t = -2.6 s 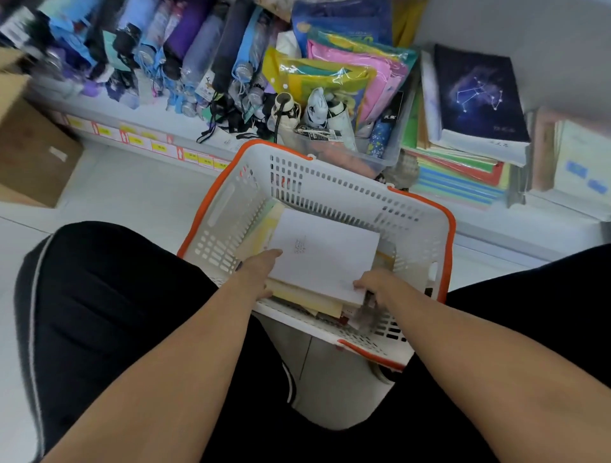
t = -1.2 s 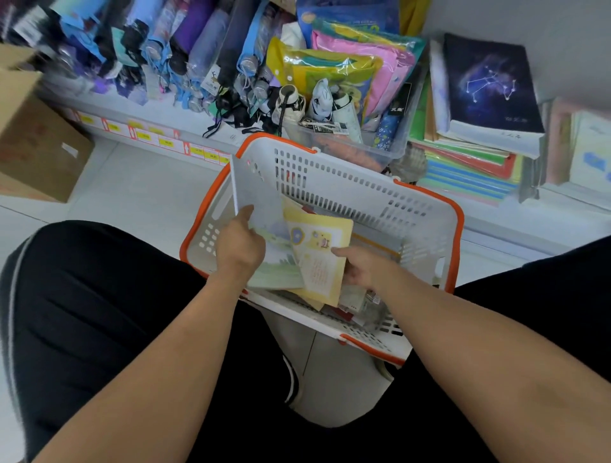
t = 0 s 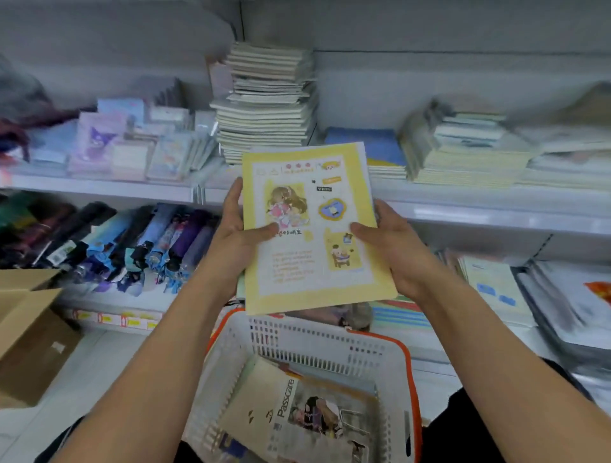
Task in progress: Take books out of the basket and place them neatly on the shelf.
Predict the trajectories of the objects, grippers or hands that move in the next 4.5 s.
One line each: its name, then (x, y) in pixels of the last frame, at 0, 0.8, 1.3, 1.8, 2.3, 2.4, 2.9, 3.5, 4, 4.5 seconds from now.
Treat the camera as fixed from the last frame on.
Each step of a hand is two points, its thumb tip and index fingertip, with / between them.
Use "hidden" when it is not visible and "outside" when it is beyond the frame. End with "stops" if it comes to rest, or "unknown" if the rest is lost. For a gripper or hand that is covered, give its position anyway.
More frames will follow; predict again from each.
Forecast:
yellow cartoon notebook: (313, 229) (362, 157) (356, 139) stops
Passcare notebook: (323, 420) (323, 420) (323, 420) (312, 420) (312, 431) (314, 431) (238, 362) (242, 415) (219, 368) (181, 279)
beige notebook with ink drawing: (256, 406) (256, 406) (256, 406) (256, 406) (256, 406) (256, 406) (256, 406) (294, 415) (308, 313) (282, 301)
left hand: (275, 230)/(247, 178) (351, 181)/(332, 171) (315, 157)/(312, 147) (272, 437)/(265, 438) (271, 438)/(263, 445) (271, 438)/(263, 446) (265, 365)/(262, 363) (229, 414)/(230, 389) (228, 373)/(224, 356) (241, 315)/(216, 278)
right hand: (350, 226)/(349, 206) (374, 190)/(393, 168) (381, 151)/(380, 162) (330, 437)/(344, 394) (330, 432)/(347, 396) (334, 426)/(346, 398) (264, 387)/(267, 388) (310, 409)/(326, 398) (324, 288)/(320, 290) (324, 333)/(316, 319)

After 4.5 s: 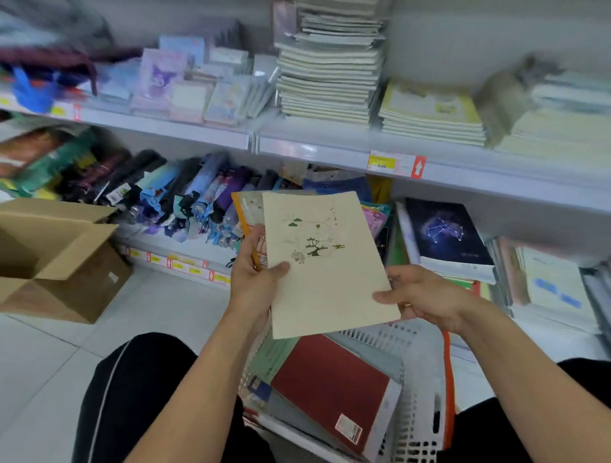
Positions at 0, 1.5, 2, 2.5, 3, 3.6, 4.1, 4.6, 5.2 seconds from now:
beige notebook with ink drawing: (325, 263) (452, 119) (430, 106) (436, 96) stops
dark red and white DREAM notebook: (329, 387) hidden hidden hidden (327, 369) (292, 355) (273, 341) (280, 340) (274, 331)
light green cartoon notebook: (272, 358) (272, 358) (272, 358) (272, 358) (272, 358) (272, 358) (272, 358) (315, 353) (331, 304)
left hand: (290, 266)/(268, 227) (445, 119)/(426, 108) (416, 120)/(394, 108) (399, 109)/(393, 96) (292, 366)/(290, 369) (309, 320)/(283, 338) (267, 349)/(264, 328) (267, 361)/(268, 336) (267, 335)/(266, 310)
right hand: (372, 297)/(364, 282) (497, 116)/(496, 106) (446, 134)/(465, 126) (472, 108)/(486, 96) (348, 399)/(367, 360) (320, 358)/(324, 357) (352, 405)/(376, 375) (332, 369)/(355, 362) (372, 263)/(367, 260)

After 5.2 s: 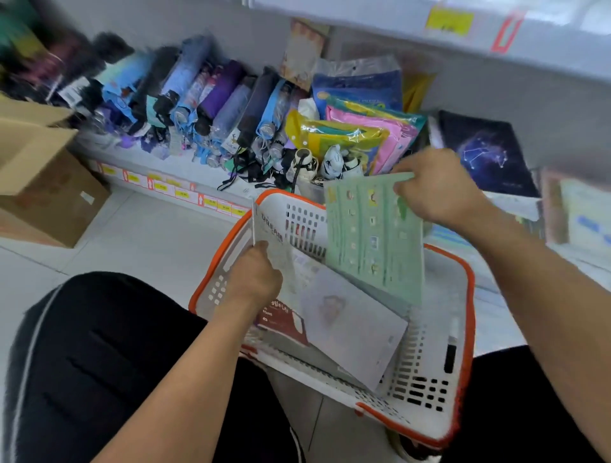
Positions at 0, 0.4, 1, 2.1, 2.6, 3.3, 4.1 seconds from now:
dark red and white DREAM notebook: (277, 267) (312, 182) outside hidden hidden hidden hidden
light green cartoon notebook: (375, 234) (380, 189) (470, 13) outside outside hidden hidden
white notebook with faint picture: (346, 320) (346, 320) (346, 320) hidden hidden (349, 310) (324, 328)
left hand: (266, 269)/(265, 241) (272, 150)/(322, 162) outside outside outside (308, 294)/(298, 292) (323, 293)/(288, 304)
right hand: (406, 186)/(398, 183) (417, 237)/(408, 228) (511, 21)/outside outside outside (344, 310)/(359, 287) (355, 316)/(362, 309)

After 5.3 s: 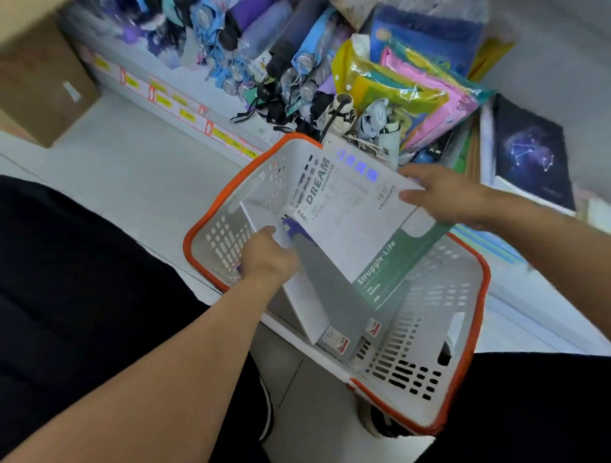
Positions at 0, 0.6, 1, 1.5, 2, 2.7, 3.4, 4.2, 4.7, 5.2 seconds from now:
white notebook with faint picture: (291, 277) outside hidden hidden hidden hidden hidden hidden hidden hidden
white and green DREAM notebook: (368, 218) (470, 143) outside outside outside hidden hidden hidden hidden hidden
gray notebook: (334, 301) (334, 301) (334, 301) hidden hidden (324, 289) (306, 208) (282, 207) (278, 191) (310, 198)
blue astronaut notebook: (296, 229) (296, 229) (296, 229) (296, 229) (296, 229) (296, 229) (296, 229) (315, 282) (317, 281) (441, 190)
left hand: (287, 250)/(270, 225) (442, 15)/outside outside outside outside (342, 239)/(333, 246) (312, 214)/(305, 208) (275, 220)/(276, 190) (264, 216)/(268, 190) (329, 132)/(351, 146)
right hand: (398, 192)/(384, 177) (506, 126)/(518, 87) outside outside outside (353, 313)/(377, 279) (340, 220)/(342, 247) (343, 277)/(346, 273) (344, 260)/(344, 254) (455, 219)/(440, 214)

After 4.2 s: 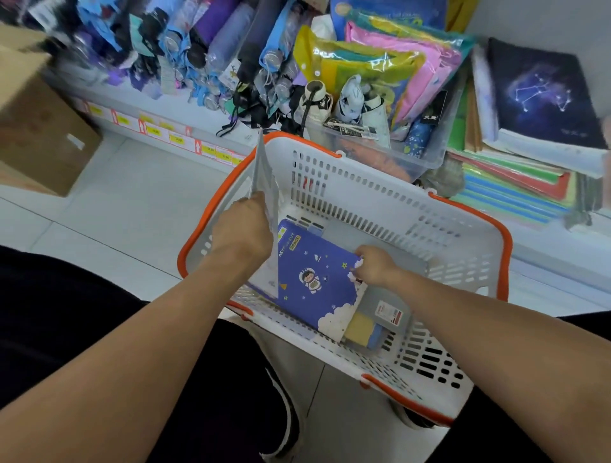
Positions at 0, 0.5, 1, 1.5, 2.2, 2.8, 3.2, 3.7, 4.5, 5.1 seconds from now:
gray notebook: (266, 210) (260, 198) (253, 150) hidden hidden hidden hidden hidden hidden hidden
blue astronaut notebook: (315, 280) (312, 279) (372, 162) (391, 87) outside outside outside outside stops
gray notebook: (393, 301) (393, 301) (393, 301) (393, 301) (393, 301) (393, 301) (393, 301) (393, 301) (353, 272) (353, 279)
left hand: (260, 225)/(258, 194) (247, 223)/(248, 195) (277, 123)/(305, 133) (288, 60)/outside outside outside outside (340, 129)/(331, 106) (298, 227)/(305, 198) (289, 251)/(300, 221)
right hand: (352, 269)/(356, 264) (346, 251)/(348, 245) (436, 188)/(420, 185) (416, 106)/(414, 47) outside outside outside (381, 91)/(389, 101) (357, 311)/(383, 250) (368, 297)/(389, 259)

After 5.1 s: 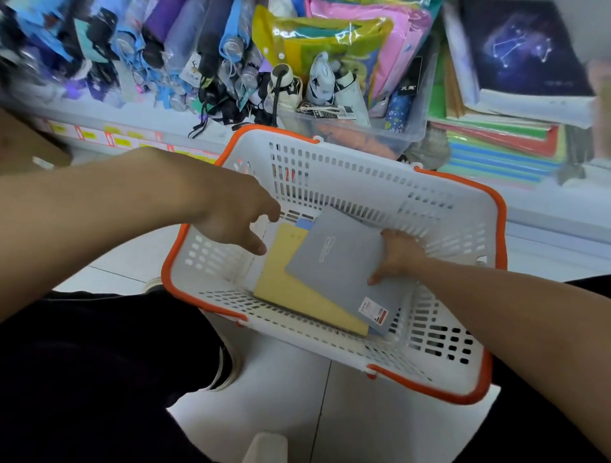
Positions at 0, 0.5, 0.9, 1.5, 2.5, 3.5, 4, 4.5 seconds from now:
gray notebook: (348, 267) (274, 235) (245, 239) (239, 209) (221, 229) hidden hidden hidden
plain yellow notebook: (296, 286) (296, 286) (319, 280) (319, 282) (320, 281) hidden hidden hidden
left hand: (272, 250)/(283, 217) (251, 227)/(261, 200) (223, 185)/(247, 199) (200, 159)/(239, 179) (208, 171)/(229, 184) unknown
right hand: (366, 283)/(384, 240) (291, 209)/(303, 202) (334, 279)/(346, 239) (331, 268)/(349, 238) (326, 257)/(338, 250) unknown

